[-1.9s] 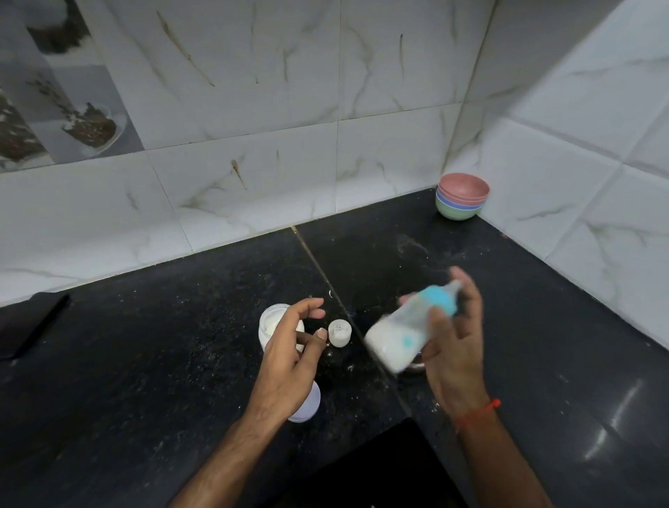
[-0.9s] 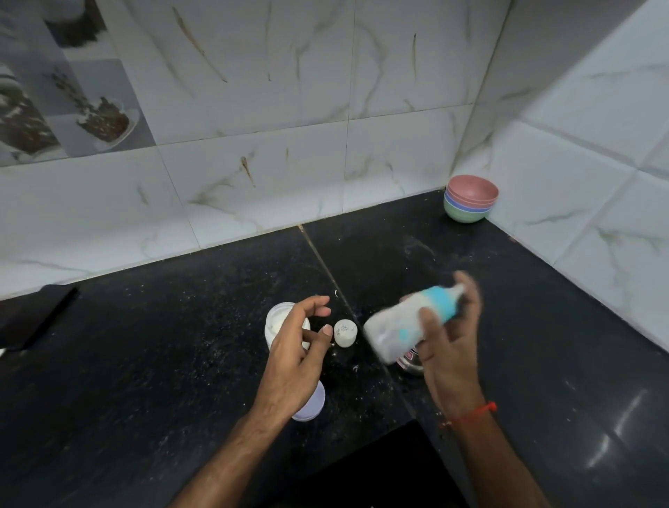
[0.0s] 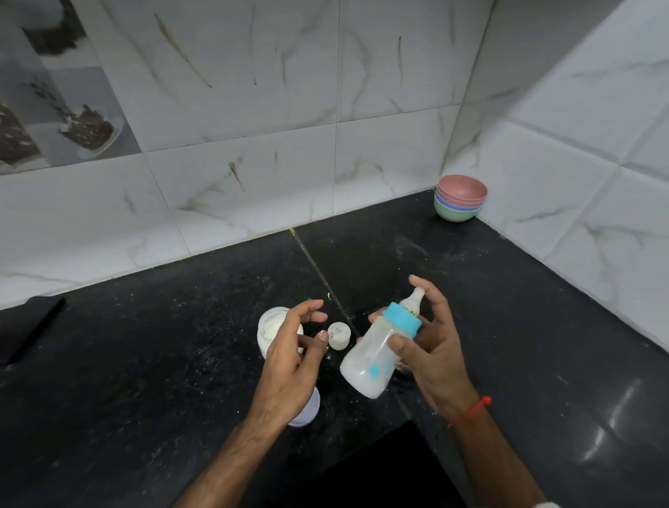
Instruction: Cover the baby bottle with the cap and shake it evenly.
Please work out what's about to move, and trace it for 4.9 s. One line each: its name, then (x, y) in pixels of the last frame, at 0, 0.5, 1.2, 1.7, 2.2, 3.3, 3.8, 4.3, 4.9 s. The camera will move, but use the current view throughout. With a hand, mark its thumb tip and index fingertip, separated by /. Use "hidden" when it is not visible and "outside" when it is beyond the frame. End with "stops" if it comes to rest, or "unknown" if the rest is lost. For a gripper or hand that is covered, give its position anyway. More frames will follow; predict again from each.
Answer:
baby bottle with blue collar: (380, 350) (414, 322) (389, 357) (392, 340) (434, 311) (405, 330) (384, 350) (421, 309) (412, 310)
right hand: (386, 326)/(413, 275) (427, 302)/(455, 273) (396, 337)/(422, 282) (406, 315)/(432, 278) (457, 297)/(471, 285) (420, 305)/(450, 276) (401, 318)/(424, 289) (439, 298)/(460, 282) (428, 293)/(454, 275)

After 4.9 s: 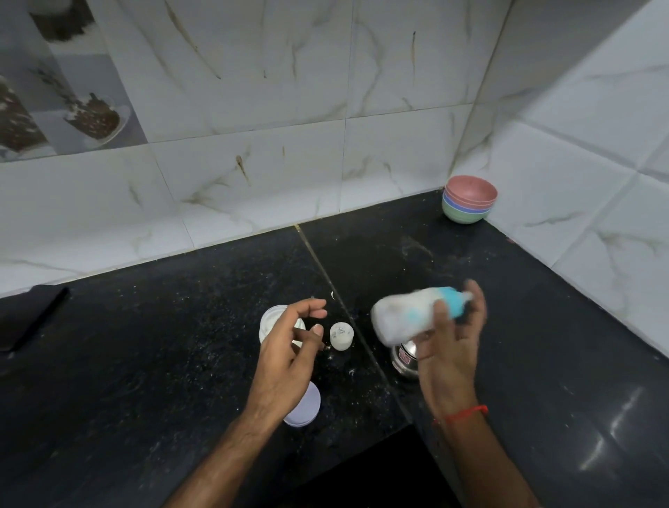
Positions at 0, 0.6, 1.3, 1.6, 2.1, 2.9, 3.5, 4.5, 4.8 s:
baby bottle with blue collar: (418, 314) (389, 322) (378, 338) (385, 334) (393, 331) (424, 311) (424, 312) (387, 333) (395, 331)
right hand: (436, 298)/(463, 280) (407, 305)/(430, 275) (388, 319)/(417, 279) (393, 318)/(422, 278) (412, 307)/(428, 279) (448, 295)/(463, 279) (443, 301)/(463, 285) (396, 311)/(427, 274) (412, 312)/(434, 277)

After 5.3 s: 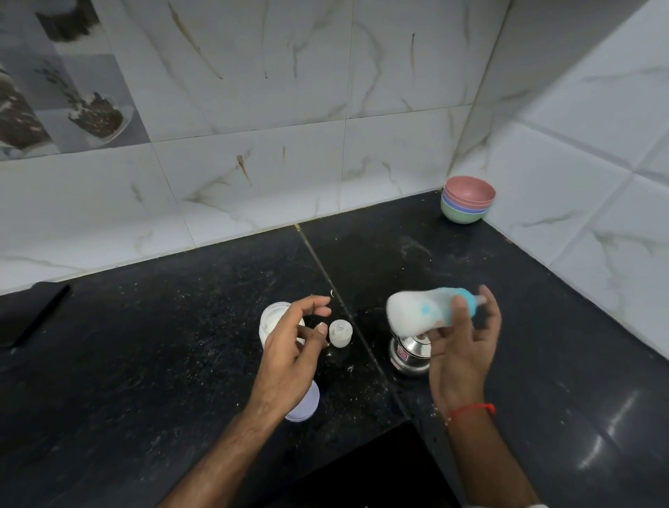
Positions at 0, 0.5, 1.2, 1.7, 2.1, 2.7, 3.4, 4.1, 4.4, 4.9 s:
baby bottle with blue collar: (430, 311) (374, 352) (406, 315) (394, 322) (383, 332) (387, 317) (433, 297) (398, 312) (395, 318) (419, 302)
right hand: (450, 300)/(472, 284) (385, 328)/(409, 287) (426, 297)/(451, 274) (420, 296)/(438, 271) (403, 305)/(423, 276) (392, 312)/(437, 266) (440, 292)/(464, 275) (406, 300)/(439, 264) (407, 299)/(434, 269) (434, 286)/(454, 268)

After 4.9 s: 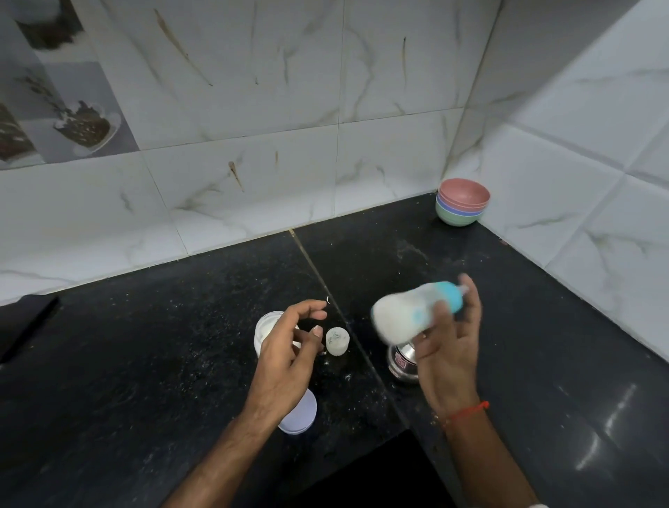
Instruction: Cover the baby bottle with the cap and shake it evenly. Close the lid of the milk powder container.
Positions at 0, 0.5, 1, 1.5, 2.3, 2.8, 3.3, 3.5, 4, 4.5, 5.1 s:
baby bottle with blue collar: (416, 311) (378, 340) (381, 335) (379, 282) (372, 296) stops
milk powder jar: (268, 331) (268, 331) (268, 331) (268, 331) (268, 331) (268, 338) (269, 336) (269, 338) (285, 359) (301, 383) (306, 380)
lavender jar lid: (299, 413) (299, 413) (299, 413) (299, 413) (299, 413) (295, 407) (318, 321) (312, 319) (335, 343) (350, 356) (350, 354)
left hand: (314, 330)/(323, 307) (316, 332)/(326, 309) (315, 332)/(323, 308) (290, 340)/(296, 318) (272, 348)/(254, 314) (290, 369)/(260, 321) (306, 366)/(282, 312) (308, 375)/(286, 310) (323, 403)/(312, 318) (329, 418)/(330, 331) (333, 414)/(333, 330)
right hand: (431, 295)/(451, 275) (387, 322)/(417, 275) (377, 337)/(406, 282) (369, 290)/(384, 256) (312, 360)/(316, 343) (291, 426)/(292, 376) (317, 342)/(339, 333) (313, 344)/(332, 327) (335, 373)/(323, 311) (365, 389)/(329, 344) (348, 386)/(330, 328)

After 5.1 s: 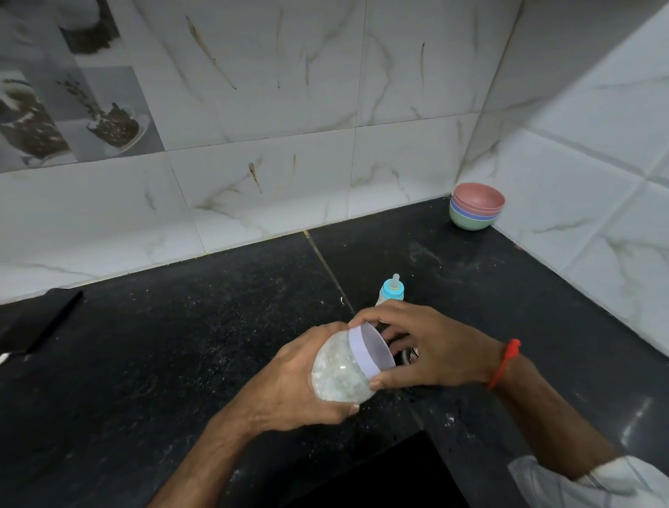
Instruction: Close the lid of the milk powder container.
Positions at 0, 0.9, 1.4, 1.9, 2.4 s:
milk powder jar: (342, 369) (342, 365) (336, 359) (301, 325) (301, 327)
lavender jar lid: (372, 351) (372, 348) (358, 341) (306, 304) (300, 311)
left hand: (353, 410)/(354, 327) (356, 405)/(355, 319) (362, 394)/(345, 316) (328, 338)/(291, 300) (323, 344)/(288, 303)
right hand: (370, 381)/(352, 325) (351, 364)/(349, 314) (338, 343)/(345, 308) (373, 303)/(371, 292) (353, 346)/(356, 329)

